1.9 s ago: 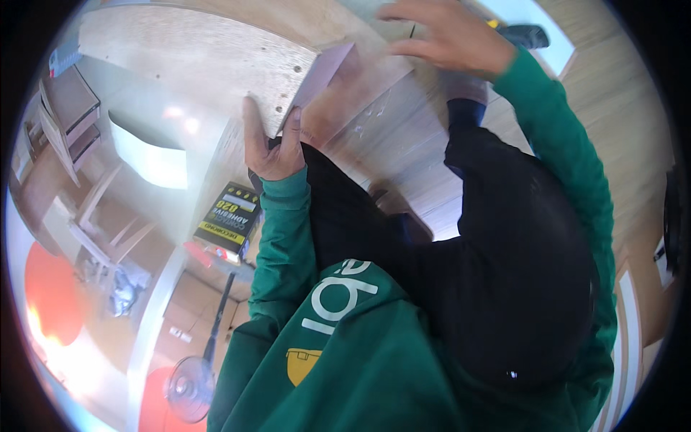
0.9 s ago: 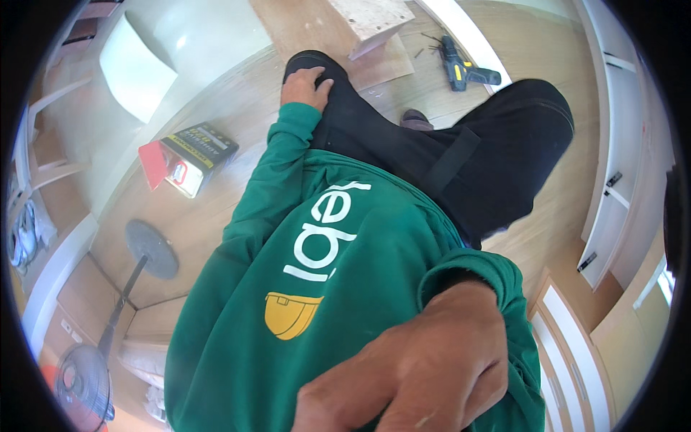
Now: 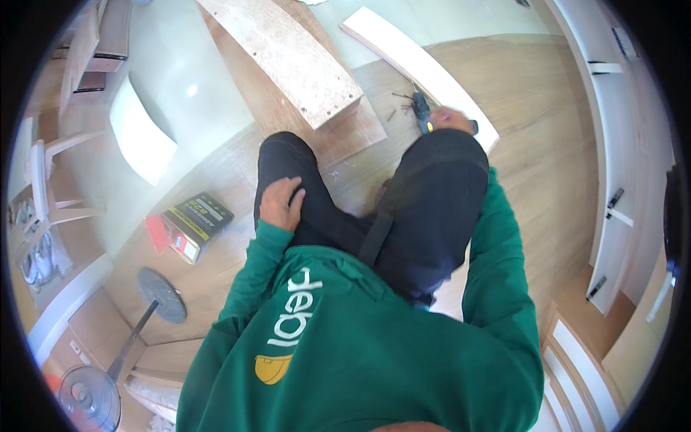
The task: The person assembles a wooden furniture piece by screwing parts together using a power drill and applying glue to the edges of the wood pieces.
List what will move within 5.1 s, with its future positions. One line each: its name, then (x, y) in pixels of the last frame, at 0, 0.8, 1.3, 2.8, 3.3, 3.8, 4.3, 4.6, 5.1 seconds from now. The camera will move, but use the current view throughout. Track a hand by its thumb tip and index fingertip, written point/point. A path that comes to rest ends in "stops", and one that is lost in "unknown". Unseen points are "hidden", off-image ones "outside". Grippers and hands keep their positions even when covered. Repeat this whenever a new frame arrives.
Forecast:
gray and yellow cordless drill: (428, 116) (428, 116) (428, 116) (512, 142) (481, 139) (479, 135) (465, 141) (456, 157) (429, 134)
small black screw: hidden hidden hidden hidden (377, 153) (366, 144) (357, 137) (358, 135) (365, 128)
left hand: (302, 193)/(298, 180) (316, 177)/(313, 170) (359, 181)/(389, 187) (353, 148)/(359, 140) (387, 144)/(388, 136) (347, 107)/(367, 130) (343, 125)/(357, 122) (339, 128)/(354, 127) (354, 120)/(367, 120)
right hand: (437, 118)/(435, 113) (485, 100)/(480, 100) (388, 204)/(381, 194) (496, 166)/(495, 158) (474, 172)/(473, 152) (481, 174)/(474, 151) (467, 177)/(460, 151) (463, 182)/(454, 156) (463, 163)/(442, 125)

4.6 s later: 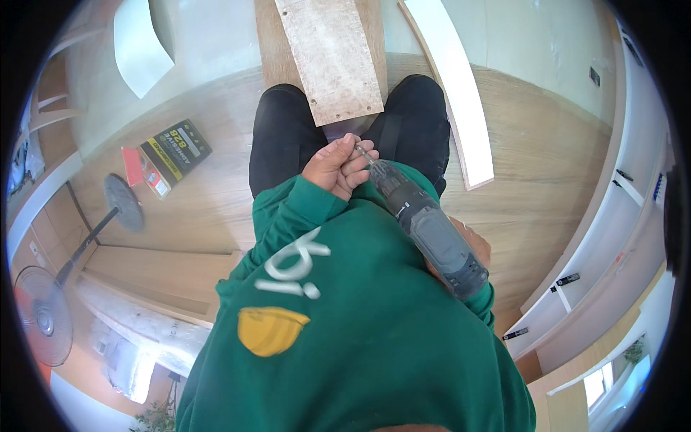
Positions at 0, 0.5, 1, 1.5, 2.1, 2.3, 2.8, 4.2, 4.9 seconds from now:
gray and yellow cordless drill: (434, 231) (417, 228) (406, 203) (403, 191) (400, 182) (398, 170) (400, 171) (432, 207) (437, 200)
small black screw: (358, 147) (370, 135) (370, 112) stops
left hand: (343, 137)/(358, 141) (362, 130)/(375, 134) (364, 123)/(381, 124) (368, 120)/(381, 120) (370, 120)/(384, 120) (370, 118)/(384, 118) (370, 120)/(385, 121) (270, 95)/(266, 87) (279, 102)/(272, 100)
right hand: (430, 241)/(436, 217) (435, 245)/(437, 207) (433, 237)/(435, 191) (430, 221)/(431, 180) (428, 211)/(427, 162) (426, 199)/(422, 137) (425, 200)/(421, 137) (423, 227)/(436, 207) (367, 120)/(372, 88)

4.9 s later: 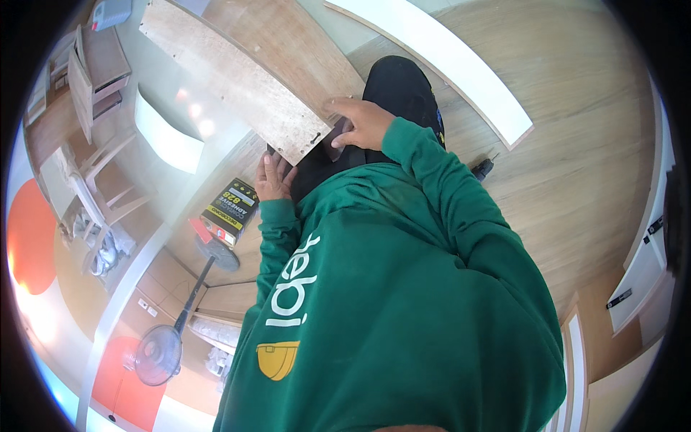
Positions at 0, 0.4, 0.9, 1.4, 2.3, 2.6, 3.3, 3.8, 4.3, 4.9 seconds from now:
left hand: (265, 159)/(269, 153) (289, 151)/(287, 143) (290, 150)/(287, 143) (294, 142)/(290, 135) (294, 132)/(277, 129) (297, 132)/(278, 129) (296, 131)/(282, 128) (294, 132)/(285, 129) (291, 135)/(289, 135) (294, 138)/(289, 134)
right hand: (336, 138)/(324, 108) (332, 138)/(326, 118) (334, 133)/(325, 117) (340, 125)/(330, 106) (331, 121)/(334, 108) (340, 125)/(341, 106) (332, 120)/(336, 105) (333, 118)/(336, 106) (347, 125)/(341, 112) (470, 192)/(482, 167)

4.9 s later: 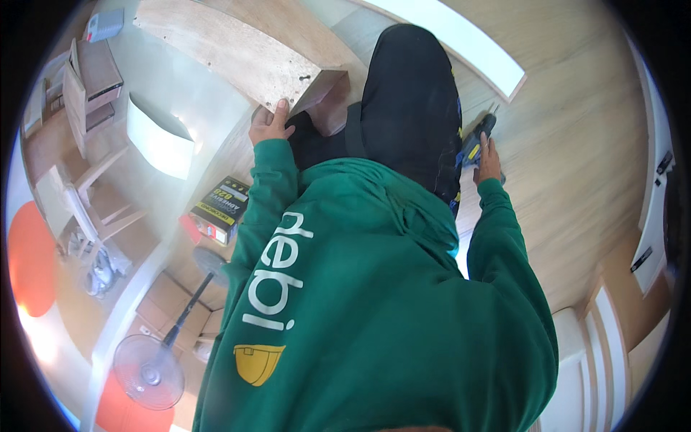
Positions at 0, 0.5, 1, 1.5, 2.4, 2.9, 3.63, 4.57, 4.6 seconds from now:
gray and yellow cordless drill: (476, 144) (536, 144) (335, 53) (308, 60) (256, 88) (260, 86) (257, 89) (193, 124) (192, 125)
left hand: (284, 99)/(278, 103) (292, 96)/(287, 100) (300, 87)/(293, 88) (302, 86)/(295, 86) (296, 90)/(291, 92) (293, 90)/(289, 91) (295, 93)/(290, 95) (279, 117)/(277, 110) (280, 119)/(277, 113)
right hand: (477, 161)/(485, 130) (515, 155)/(518, 133) (365, 86)/(362, 53) (346, 85)/(338, 53) (293, 63)/(300, 35) (301, 57)/(306, 36) (298, 66)/(304, 46) (281, 71)/(277, 53) (278, 72)/(274, 54)

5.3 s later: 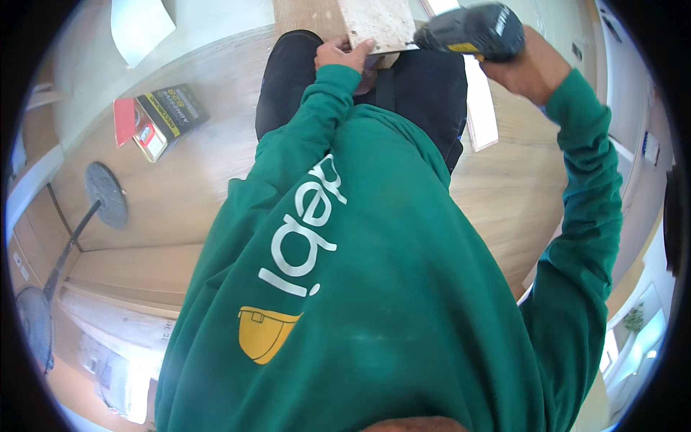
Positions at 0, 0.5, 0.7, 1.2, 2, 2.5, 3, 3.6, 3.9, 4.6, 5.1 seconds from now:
gray and yellow cordless drill: (475, 32) (474, 36) (472, 35) (469, 36) (465, 36) (454, 33) (548, 144) (424, 177) (425, 176) (491, 172) (491, 172)
left hand: (371, 42)/(355, 41) (378, 44)/(365, 43) (377, 44)/(365, 44) (376, 44)/(364, 42) (378, 45)/(365, 41) (376, 46)/(362, 41) (358, 43)/(325, 20) (375, 47)/(396, 38) (388, 45)/(404, 35) (323, 41)/(308, 33) (342, 21)/(334, 26)
right hand: (485, 63)/(479, 43) (487, 63)/(481, 47) (484, 62)/(479, 47) (481, 62)/(475, 45) (477, 63)/(471, 46) (473, 64)/(466, 43) (519, 155)/(533, 134) (411, 191)/(437, 180) (410, 188)/(434, 180) (392, 46)/(400, 38) (392, 55)/(399, 41)

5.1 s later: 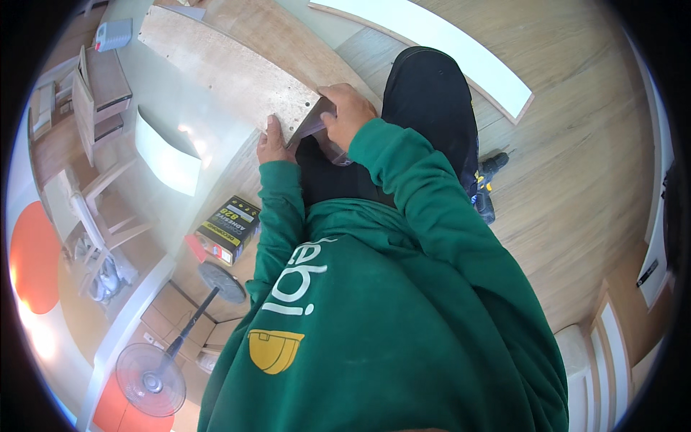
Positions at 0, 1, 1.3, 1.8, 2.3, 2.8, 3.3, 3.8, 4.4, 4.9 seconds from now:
left hand: (270, 117)/(277, 116) (299, 136)/(292, 128) (296, 134)/(291, 129) (299, 138)/(285, 126) (313, 135)/(292, 119) (332, 124)/(317, 116) (335, 121)/(308, 116) (328, 115)/(314, 114) (322, 119)/(312, 118) (319, 126)/(304, 118)
right hand: (326, 112)/(323, 92) (328, 90)/(324, 87) (344, 98)/(333, 84) (319, 114)/(319, 84) (327, 110)/(324, 75) (336, 75)/(355, 61) (339, 71)/(362, 59) (333, 82)/(355, 68) (331, 84)/(350, 77) (342, 77)/(361, 65)

